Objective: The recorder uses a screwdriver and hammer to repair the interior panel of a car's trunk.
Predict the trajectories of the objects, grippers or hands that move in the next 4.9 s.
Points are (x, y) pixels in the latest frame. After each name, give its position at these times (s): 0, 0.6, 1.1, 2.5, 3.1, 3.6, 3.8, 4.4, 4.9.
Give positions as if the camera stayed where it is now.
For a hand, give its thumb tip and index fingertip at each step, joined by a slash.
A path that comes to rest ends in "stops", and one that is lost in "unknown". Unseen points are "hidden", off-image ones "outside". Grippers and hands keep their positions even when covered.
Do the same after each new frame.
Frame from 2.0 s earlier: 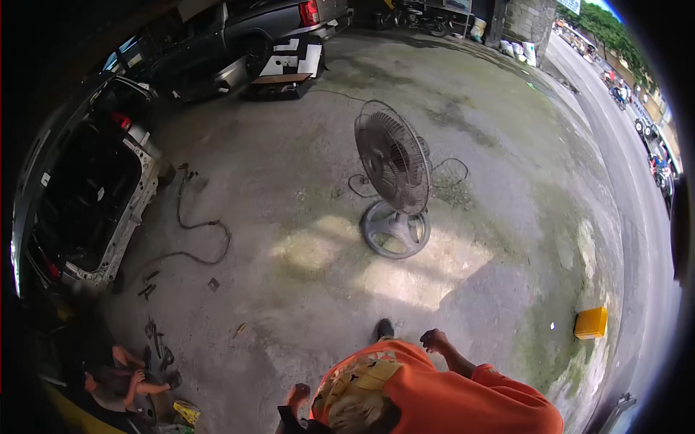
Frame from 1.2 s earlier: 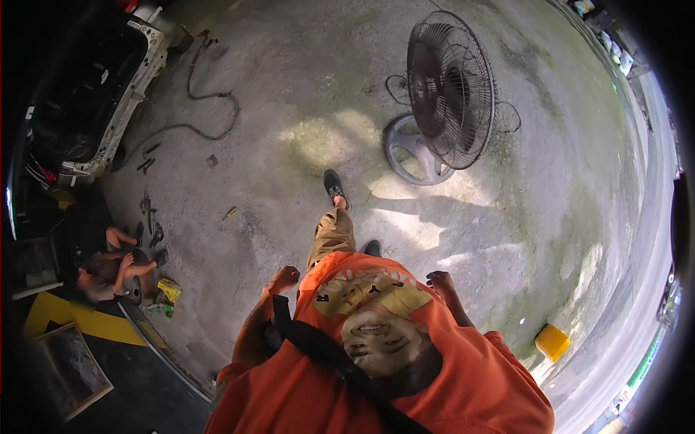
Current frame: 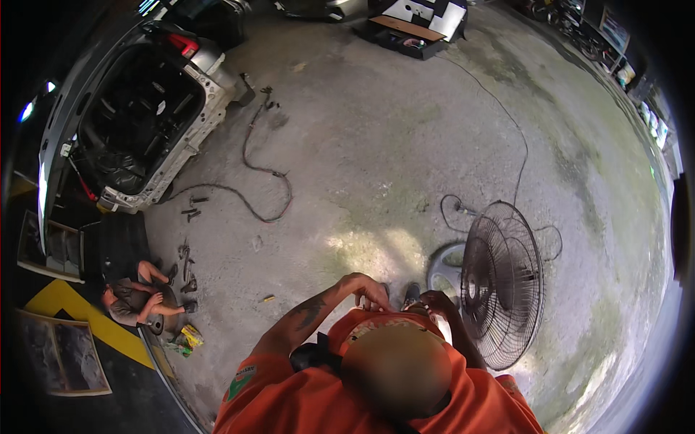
left hand: (396, 312)/(385, 315) (411, 304)/(411, 303) (435, 231)/(439, 231) (411, 286)/(421, 288) (405, 201)/(408, 205) (414, 216)/(413, 222) (413, 223)/(412, 231) (409, 227)/(407, 232) (404, 227)/(401, 233)
right hand: (424, 300)/(421, 302) (450, 294)/(450, 295) (466, 304)/(454, 300) (496, 263)/(497, 263) (480, 276)/(483, 277) (494, 270)/(502, 277) (487, 270)/(496, 277) stops

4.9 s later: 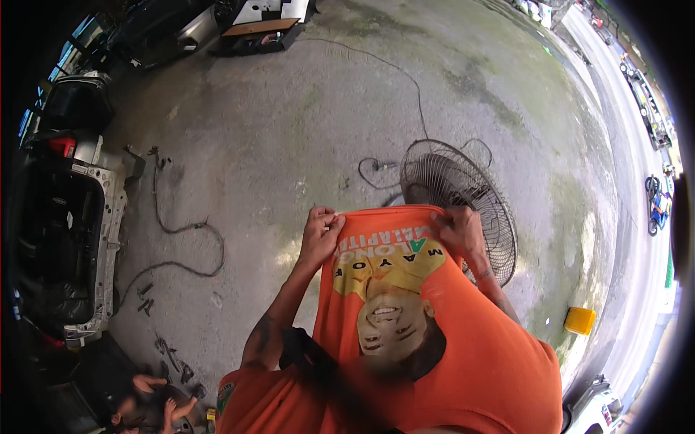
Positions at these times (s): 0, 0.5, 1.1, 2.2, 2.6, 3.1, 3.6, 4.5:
left hand: (342, 220)/(342, 226) (340, 221)/(340, 225) (376, 224)/(368, 232) (373, 216)/(365, 224) (364, 215)/(356, 226) (371, 218)/(363, 228) (370, 221)/(363, 230) (373, 214)/(369, 220)
right hand: (436, 218)/(445, 222) (434, 210)/(445, 218) (451, 248)/(467, 262) (454, 205)/(460, 211) (446, 204)/(457, 212) (454, 207)/(459, 210) (452, 210)/(466, 219) (460, 227)/(467, 234)

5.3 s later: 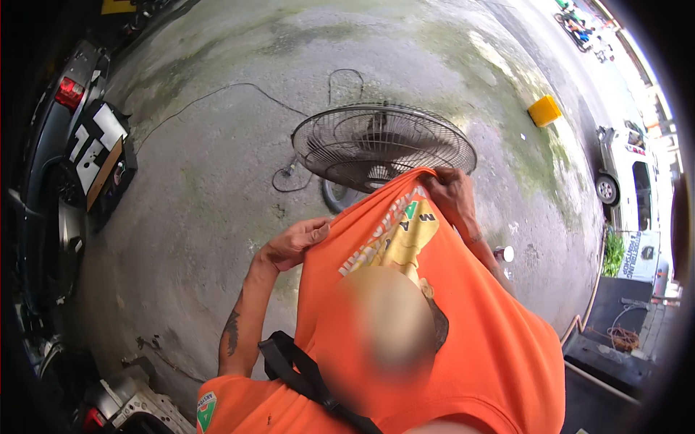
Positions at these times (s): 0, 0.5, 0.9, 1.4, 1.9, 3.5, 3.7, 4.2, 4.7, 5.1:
left hand: (323, 221)/(340, 224) (293, 190)/(302, 190) (295, 181)/(304, 183) (291, 185)/(293, 185) (322, 289)/(322, 282) outside outside outside outside outside
right hand: (422, 177)/(424, 180) (412, 201)/(415, 202) (423, 189)/(428, 190) (419, 193)/(427, 196) (393, 265)/(395, 256) (243, 401)/(241, 395) outside outside outside outside

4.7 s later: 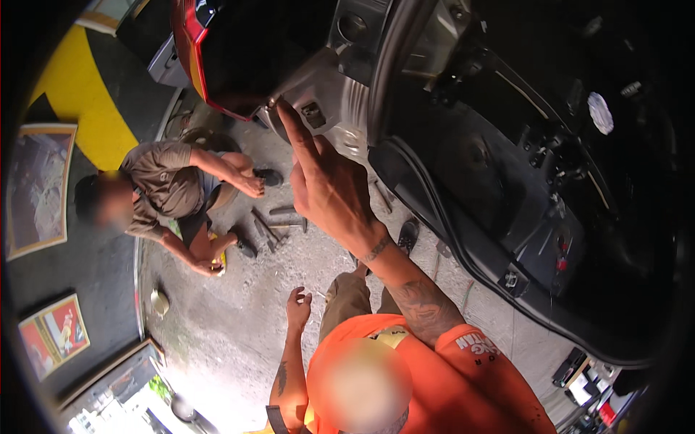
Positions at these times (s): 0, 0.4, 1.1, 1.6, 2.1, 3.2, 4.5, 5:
left hand: (309, 295)/(303, 289) (331, 288)/(327, 284) (254, 130)/(271, 141) (260, 120)/(272, 138) (251, 138)/(247, 139) (256, 139)/(251, 131) (388, 211)/(391, 211) (470, 186)/(469, 188)
right hand: (298, 165)/(288, 105) (408, 205)/(403, 183) (488, 235)/(487, 236) (495, 211)/(496, 205) (467, 193)/(470, 182) (462, 187)/(471, 181) (496, 170)/(490, 168) (469, 195)/(465, 190)

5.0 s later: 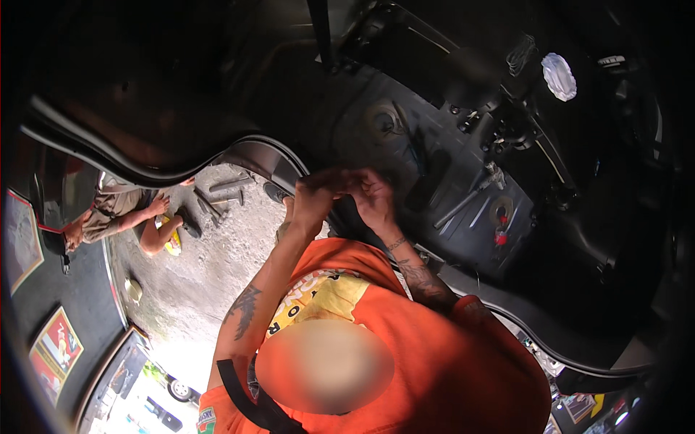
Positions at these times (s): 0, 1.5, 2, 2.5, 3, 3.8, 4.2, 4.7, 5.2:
green-handled screwdriver: (410, 143) hidden (315, 227) (257, 251) (255, 249) (210, 274) (188, 263) (185, 254) (175, 266)
left hand: (342, 175)/(346, 176) (269, 227)/(270, 217) (187, 193)/(188, 178) (157, 205)/(158, 191) (157, 201)/(159, 187) (142, 187)/(150, 171) (125, 185)/(132, 169) (127, 179)/(134, 164) (135, 202)/(145, 184)
right hand: (347, 182)/(345, 177) (409, 171)/(417, 162) (336, 244)/(338, 224) (292, 265)/(290, 246) (292, 264)/(294, 251) (249, 282)/(239, 256) (224, 286)/(209, 257) (222, 281)/(212, 252) (219, 285)/(207, 256)

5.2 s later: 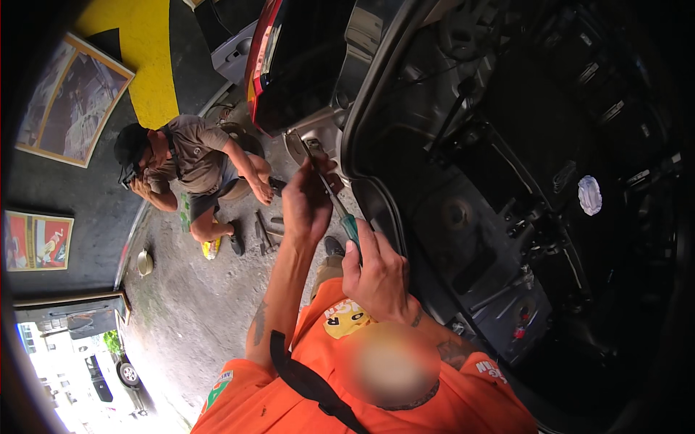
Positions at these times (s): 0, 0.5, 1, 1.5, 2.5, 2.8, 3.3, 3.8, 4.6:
left hand: (303, 160)/(321, 154) (312, 166)/(328, 172) (311, 169)/(327, 162) (308, 162)/(327, 155) (311, 157)/(327, 168) (311, 155)/(326, 166) (313, 152)/(326, 162) (311, 156)/(327, 169) (310, 149)/(324, 162)
right hand: (353, 247)/(359, 221) (351, 248)/(358, 222) (351, 247)/(358, 221) (351, 245)/(359, 221) (351, 242)/(351, 224) (351, 247)/(357, 217) (352, 238)/(352, 230) stops

